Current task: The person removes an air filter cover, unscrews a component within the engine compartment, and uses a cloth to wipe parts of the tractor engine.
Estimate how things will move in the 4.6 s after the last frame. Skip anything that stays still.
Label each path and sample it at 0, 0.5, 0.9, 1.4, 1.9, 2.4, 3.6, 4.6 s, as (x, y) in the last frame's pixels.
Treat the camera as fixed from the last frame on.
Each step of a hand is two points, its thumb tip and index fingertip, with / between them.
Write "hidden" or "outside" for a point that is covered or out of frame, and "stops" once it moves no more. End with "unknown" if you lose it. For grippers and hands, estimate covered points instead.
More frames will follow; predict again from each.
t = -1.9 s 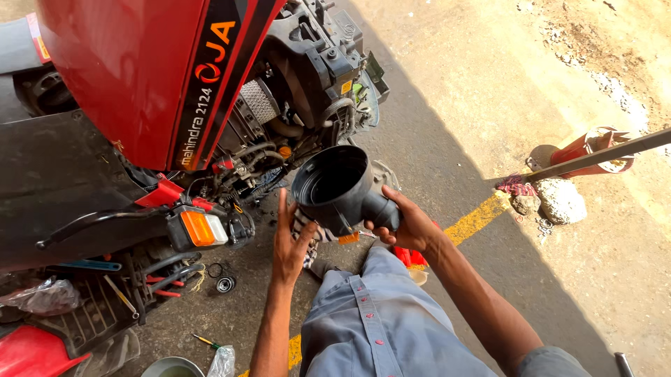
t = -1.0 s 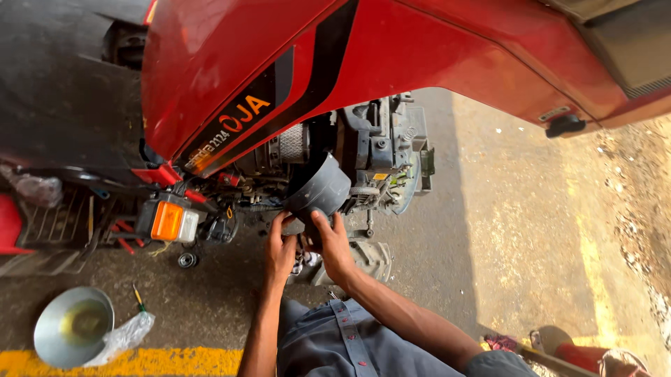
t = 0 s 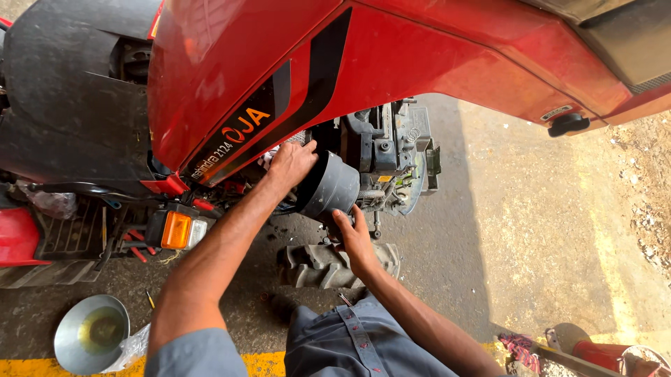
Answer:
black plastic air filter cover: (329, 188) (323, 207) (322, 202) (327, 163) (325, 142) (314, 135) (316, 155) (323, 154)
black and white striped cloth: (279, 151) (278, 165) (295, 172) (308, 260) (339, 215) (339, 194) (338, 186) (338, 187)
left hand: (303, 160)/(304, 162) (295, 177)/(301, 174) (295, 191)/(300, 187) (299, 237)/(309, 220) (326, 178)/(328, 175) (321, 166)/(328, 166) (335, 160)/(326, 155) (323, 163)/(321, 153)
right hand: (337, 213)/(345, 202) (327, 238)/(337, 228) (329, 221)/(334, 216) (337, 166)/(350, 149) (324, 169)/(337, 150) (330, 110)/(341, 113) (328, 130)/(330, 125) (336, 132)/(335, 129)

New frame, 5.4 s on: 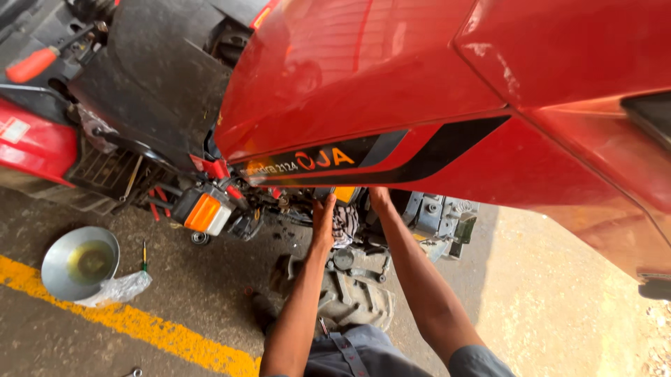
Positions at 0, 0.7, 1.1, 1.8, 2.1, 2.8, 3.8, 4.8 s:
black plastic air filter cover: (340, 195) (340, 194) (341, 186) (348, 178) (346, 181) (352, 180) (347, 181) (345, 178)
black and white striped cloth: (344, 224) (345, 221) (342, 216) (338, 212) (340, 213) (342, 215) (340, 209) (346, 202)
left hand: (332, 194)/(320, 184) (331, 189)/(315, 185) (332, 181)/(316, 174) (332, 180)/(321, 174) (331, 179)/(324, 174) (336, 180)/(325, 174) (319, 176)/(319, 176) (326, 170)/(316, 169)
right hand: (365, 165)/(363, 164) (367, 162)/(370, 163) (368, 154)/(369, 153) (379, 151)/(377, 147) (384, 149)/(381, 144) (379, 150)/(374, 145) (369, 159)/(367, 148) (379, 130)/(374, 127)

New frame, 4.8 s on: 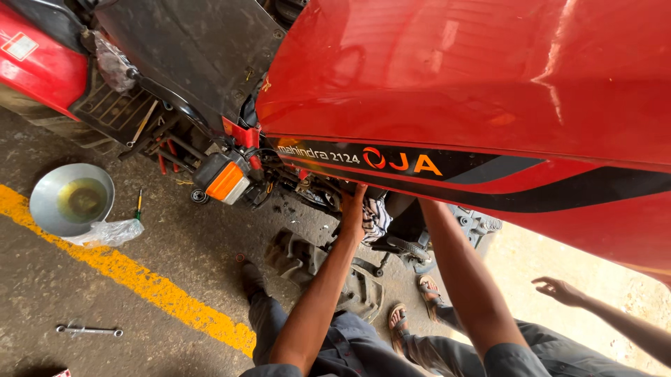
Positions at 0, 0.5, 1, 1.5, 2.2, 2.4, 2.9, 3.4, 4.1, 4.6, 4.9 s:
black plastic air filter cover: (375, 194) (374, 194) (379, 191) (372, 195) (368, 190) (365, 185) (373, 175) (377, 165) (376, 170) (372, 166) (371, 167)
black and white striped cloth: (374, 219) (378, 218) (375, 217) (375, 218) (360, 220) (354, 219) (355, 215) (358, 215) (358, 208) (330, 216) (278, 118)
left hand: (364, 184)/(343, 179) (364, 188)/(350, 174) (364, 193)/(356, 180) (360, 195)/(354, 178) (361, 192)/(351, 180) (360, 188)/(349, 174) (367, 183)/(354, 171) (351, 169)/(358, 172) (355, 172)/(348, 163) (354, 175)/(340, 165) (348, 133)/(366, 122)
right hand: (418, 152)/(410, 147) (408, 155)/(403, 149) (401, 155)/(397, 150) (416, 150)/(413, 146) (398, 159)/(397, 156) (402, 158)/(400, 156) (409, 143)/(400, 140) (399, 136)/(388, 135) (398, 142)/(383, 143) (391, 162)/(385, 155) (388, 167)/(383, 160)

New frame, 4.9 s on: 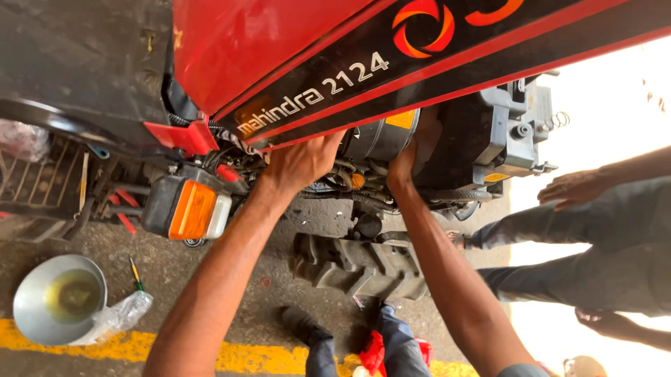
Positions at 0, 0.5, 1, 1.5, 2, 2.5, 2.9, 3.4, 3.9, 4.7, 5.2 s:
black plastic air filter cover: (383, 137) (393, 146) (381, 154) (377, 166) (371, 161) (369, 157) (371, 161) (373, 150) (373, 149) (370, 141) (374, 137)
black and white striped cloth: (243, 146) (251, 159) (246, 166) (240, 174) (243, 167) (236, 165) (233, 163) (231, 163) (227, 160) (221, 157) (228, 158)
left hand: (332, 128)/(347, 108) (343, 135)/(332, 143) (346, 140)/(330, 147) (351, 149)/(356, 120) (346, 146)/(349, 113) (339, 143)/(341, 112) (351, 145)/(351, 115) (338, 144)/(343, 111) (339, 143)/(339, 114) (330, 130)/(328, 109) (319, 128)/(321, 118)
right hand: (402, 131)/(395, 124) (417, 133)/(411, 126) (409, 114)/(397, 112) (413, 118)/(401, 117) (403, 116)/(394, 117) (394, 112)/(386, 112) (389, 111)/(379, 106) (370, 198)/(341, 166) (359, 207)/(349, 169) (392, 90)/(383, 89) (393, 90)/(379, 92)

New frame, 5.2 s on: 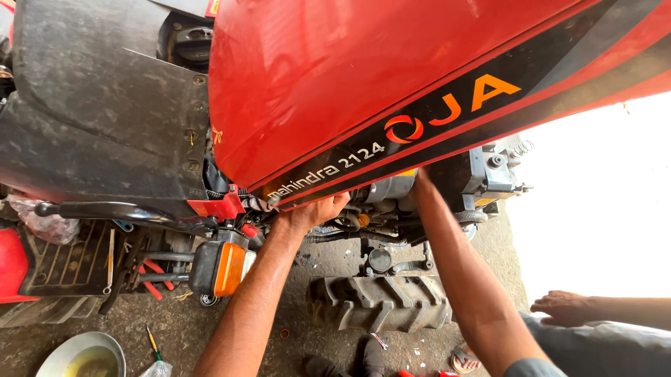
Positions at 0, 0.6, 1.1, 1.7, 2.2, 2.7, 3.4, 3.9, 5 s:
right hand: (411, 146)/(398, 147) (402, 152)/(393, 153) (408, 153)/(401, 150) (406, 156)/(404, 154) (428, 154)/(421, 150) (421, 153)/(405, 156) (416, 152)/(408, 151) (411, 152)/(401, 155) (430, 153)/(412, 148)

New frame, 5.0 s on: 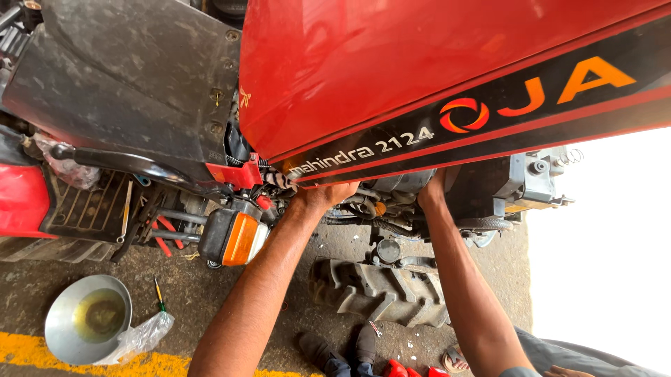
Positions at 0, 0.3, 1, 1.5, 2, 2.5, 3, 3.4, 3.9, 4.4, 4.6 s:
black plastic air filter cover: (402, 183) (403, 184) (405, 186) (399, 187) (390, 190) (385, 197) (387, 199) (387, 186) (391, 183) (405, 167) (402, 159)
black and white striped cloth: (278, 181) (277, 182) (273, 189) (271, 187) (269, 191) (266, 194) (268, 196) (268, 188) (285, 195) (425, 253) (426, 248)
left hand: (361, 159)/(359, 153) (354, 163)/(350, 166) (357, 166)/(351, 147) (352, 165)/(350, 151) (350, 165)/(346, 153) (350, 167)/(347, 151) (353, 172)/(349, 153) (345, 173)/(341, 164) (352, 185)/(365, 175) (418, 203)/(401, 199) (419, 196)/(394, 184)
right hand: (444, 153)/(427, 147) (436, 150)/(420, 149) (435, 155)/(431, 152) (416, 164)/(412, 160) (424, 150)/(416, 145) (425, 150)/(413, 147) (418, 154)/(407, 149) (412, 150)/(408, 145) (411, 150)/(411, 142) (410, 148)/(404, 125) (411, 138)/(410, 122)

